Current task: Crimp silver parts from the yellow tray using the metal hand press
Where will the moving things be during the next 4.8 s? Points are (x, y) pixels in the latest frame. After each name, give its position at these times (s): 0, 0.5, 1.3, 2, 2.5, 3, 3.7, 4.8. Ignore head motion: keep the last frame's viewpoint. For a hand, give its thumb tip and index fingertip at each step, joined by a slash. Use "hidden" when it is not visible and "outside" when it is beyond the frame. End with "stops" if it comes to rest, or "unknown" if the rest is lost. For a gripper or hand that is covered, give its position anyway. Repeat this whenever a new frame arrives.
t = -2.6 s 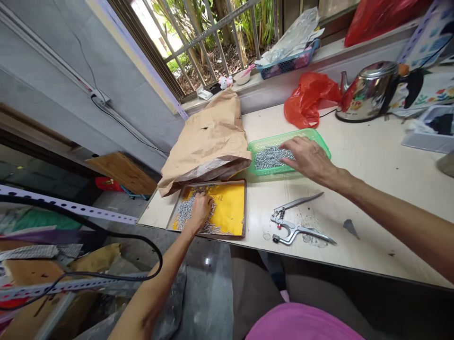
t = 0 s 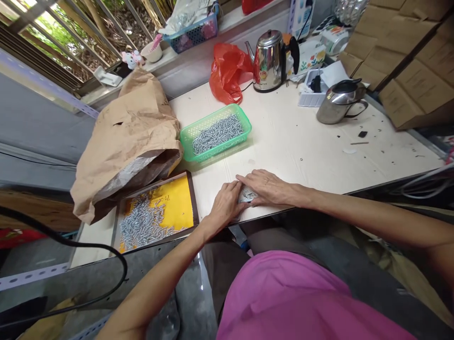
metal hand press pliers: (245, 195) (244, 194) (227, 204) (230, 206) (233, 201) (237, 200) (237, 200) (248, 193)
small silver metal part: hidden hidden hidden hidden (174, 196) (226, 209) (227, 210) hidden
left hand: (247, 204)/(245, 184) (248, 195)/(245, 191) (265, 217)/(264, 203) (155, 206)/(158, 206) (176, 199)/(179, 201) (228, 207)/(225, 215) (230, 209)/(225, 221) (250, 200)/(248, 188)
right hand: (252, 202)/(239, 180) (255, 191)/(254, 190) (232, 186)/(233, 187) (198, 154)/(195, 151) (254, 202)/(252, 202) (258, 198)/(258, 204) (255, 204)/(242, 175) (256, 195)/(255, 188)

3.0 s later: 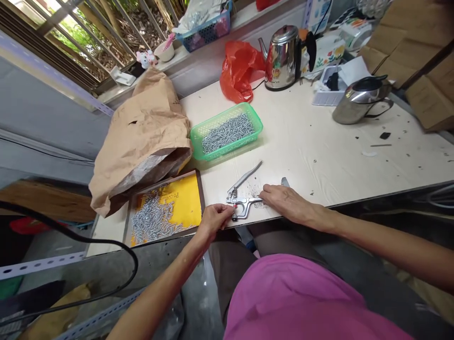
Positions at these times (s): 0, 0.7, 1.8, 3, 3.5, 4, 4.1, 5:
metal hand press pliers: (246, 199) (246, 199) (258, 194) (241, 202) (237, 208) (237, 208) (237, 208) (245, 201)
small silver metal part: hidden hidden hidden hidden hidden (176, 206) (187, 206) (234, 211)
left hand: (237, 207)/(233, 215) (239, 209)/(233, 220) (259, 200)/(258, 188) (244, 240)/(248, 233) (168, 209)/(172, 211) (177, 207)/(179, 210) (188, 209)/(191, 211) (239, 212)/(230, 222)
right hand: (268, 199)/(267, 205) (264, 205)/(252, 175) (266, 196)/(264, 188) (233, 217)/(237, 218) (210, 148)/(206, 143) (185, 202)/(181, 206) (191, 203)/(188, 206) (266, 202)/(263, 205)

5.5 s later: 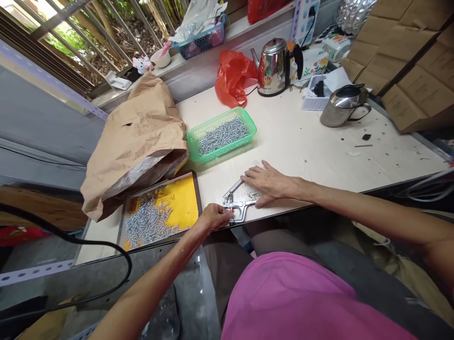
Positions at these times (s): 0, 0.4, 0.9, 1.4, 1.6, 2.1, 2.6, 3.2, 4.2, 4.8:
metal hand press pliers: (241, 202) (241, 201) (252, 195) (251, 190) (236, 200) (236, 204) (228, 205) (236, 204) stops
small silver metal part: hidden hidden hidden hidden hidden hidden hidden hidden (204, 194) (182, 218)
left hand: (239, 214)/(227, 223) (233, 210)/(228, 219) (252, 204)/(251, 184) (255, 198)/(253, 187) (264, 211)/(266, 199) (274, 225)/(272, 211) (164, 209)/(168, 208) (166, 207)/(168, 212) (208, 196)/(208, 197) (187, 220)/(187, 219)
right hand: (257, 206)/(243, 181) (255, 200)/(248, 189) (262, 202)/(258, 187) (259, 195)/(257, 185) (259, 180)/(258, 179) (228, 212)/(233, 213) (223, 212)/(226, 214) (230, 207)/(234, 211) (206, 194)/(205, 197) (185, 215)/(184, 217)

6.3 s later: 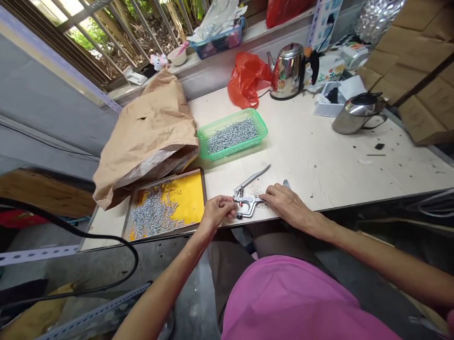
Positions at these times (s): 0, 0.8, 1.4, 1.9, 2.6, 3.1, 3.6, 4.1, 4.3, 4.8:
metal hand press pliers: (250, 198) (254, 196) (255, 199) (255, 197) (263, 193) (249, 195) (243, 206) (243, 207) (243, 207) (247, 202)
small silver metal part: (236, 202) (242, 206) (243, 210) (241, 209) hidden hidden hidden hidden hidden hidden
left hand: (240, 202)/(235, 202) (248, 209)/(240, 213) (252, 212)/(238, 220) (242, 206)/(236, 216) (264, 200)/(260, 191) (270, 204)/(269, 191) (283, 222)/(282, 210) (168, 200)/(172, 199) (167, 195)/(170, 199) (210, 201)/(210, 204)
right hand: (268, 201)/(261, 201) (271, 199)/(266, 203) (270, 206)/(255, 178) (269, 200)/(263, 189) (269, 195)/(270, 192) (268, 191)/(265, 182) (242, 199)/(244, 201) (219, 182)/(219, 186) (219, 142)/(216, 137) (268, 203)/(266, 202)

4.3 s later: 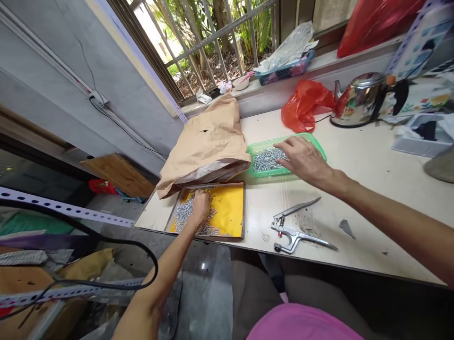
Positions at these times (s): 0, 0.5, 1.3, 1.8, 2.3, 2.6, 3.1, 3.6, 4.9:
metal hand press pliers: (294, 231) (296, 228) (300, 228) (299, 226) (298, 226) (298, 226) (297, 225) (307, 224) (292, 226)
small silver metal part: hidden (255, 215) (281, 233) (282, 233) (284, 236) (283, 236) (283, 236) hidden hidden
left hand: (210, 196)/(211, 201) (252, 214)/(250, 217) (287, 236)/(278, 242) (288, 235)/(278, 242) (289, 238)/(278, 245) (289, 237)/(277, 245) (288, 237)/(276, 245) (306, 234)/(306, 218) (337, 259)/(334, 239)
right hand: (277, 159)/(273, 153) (321, 237)/(317, 235) (322, 238)/(323, 241) (321, 232)/(324, 237) (321, 235)/(322, 234) (318, 239)/(306, 199) (317, 236)/(305, 202) (317, 232)/(315, 219) (308, 200)/(308, 201)

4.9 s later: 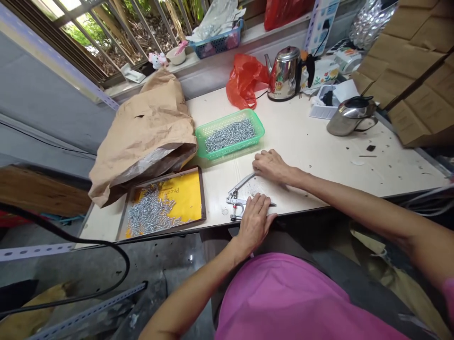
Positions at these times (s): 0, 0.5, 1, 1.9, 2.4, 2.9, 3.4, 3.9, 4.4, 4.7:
metal hand press pliers: (243, 199) (237, 207) (240, 204) (240, 204) (240, 204) (240, 204) (240, 204) (240, 204) (245, 200) (244, 201)
small silver metal part: hidden hidden hidden (178, 203) (174, 207) (176, 208) (215, 201) (225, 208) (234, 209) (234, 210)
left hand: (275, 214)/(273, 200) (277, 223)/(273, 202) (172, 207)/(173, 207) (182, 205)/(180, 205) (179, 208)/(176, 209) (182, 208)/(178, 207) (218, 202)/(213, 202) (229, 208)/(226, 210) (238, 210)/(233, 215) (239, 212)/(232, 218)
right hand: (253, 173)/(254, 174) (219, 214)/(219, 217) (228, 156)/(222, 149) (178, 203)/(178, 204) (178, 206)/(178, 208) (187, 195)/(188, 198) (204, 186)/(200, 189) (230, 187)/(220, 188) (270, 205)/(262, 201) (266, 208)/(255, 180)

